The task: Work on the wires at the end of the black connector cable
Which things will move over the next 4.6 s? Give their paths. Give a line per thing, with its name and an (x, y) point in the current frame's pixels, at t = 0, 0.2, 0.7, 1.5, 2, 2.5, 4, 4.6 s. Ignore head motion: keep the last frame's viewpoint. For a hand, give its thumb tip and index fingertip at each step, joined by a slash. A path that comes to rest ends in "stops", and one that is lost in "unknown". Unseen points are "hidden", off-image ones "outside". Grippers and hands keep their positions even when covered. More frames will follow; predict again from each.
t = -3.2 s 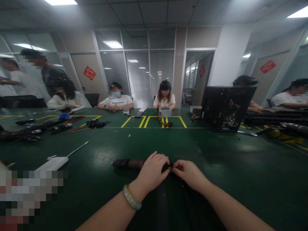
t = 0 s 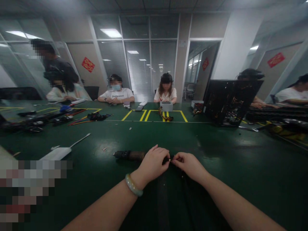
left hand: (168, 162)/(170, 159) (169, 162)/(170, 160) (170, 162)/(169, 160) (168, 161)/(166, 158) (168, 161)/(169, 158) (169, 161)/(169, 158) (140, 144)/(137, 132) (122, 146)/(114, 135)

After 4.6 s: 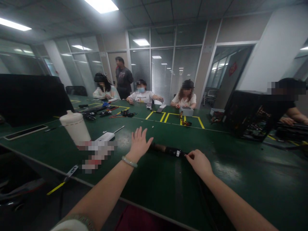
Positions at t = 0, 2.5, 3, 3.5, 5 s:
black cylindrical connector with cable: (165, 150) hidden hidden hidden (160, 146)
left hand: (151, 138)/(146, 129) (163, 150)/(164, 145) (164, 151)/(164, 146) (166, 150)/(166, 145) (177, 147)/(176, 142)

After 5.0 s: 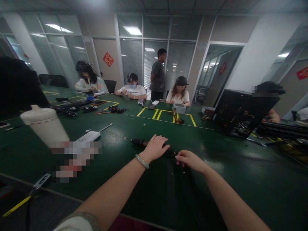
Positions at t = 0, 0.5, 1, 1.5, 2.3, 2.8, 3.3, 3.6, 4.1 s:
left hand: (170, 147)/(169, 142) (166, 157)/(168, 149) (172, 155)/(172, 146) (176, 152)/(175, 149) stops
right hand: (176, 157)/(178, 160) (178, 156)/(180, 158) (177, 157)/(178, 159) (179, 152)/(180, 153) (180, 154)/(181, 155) (178, 155)/(179, 156) stops

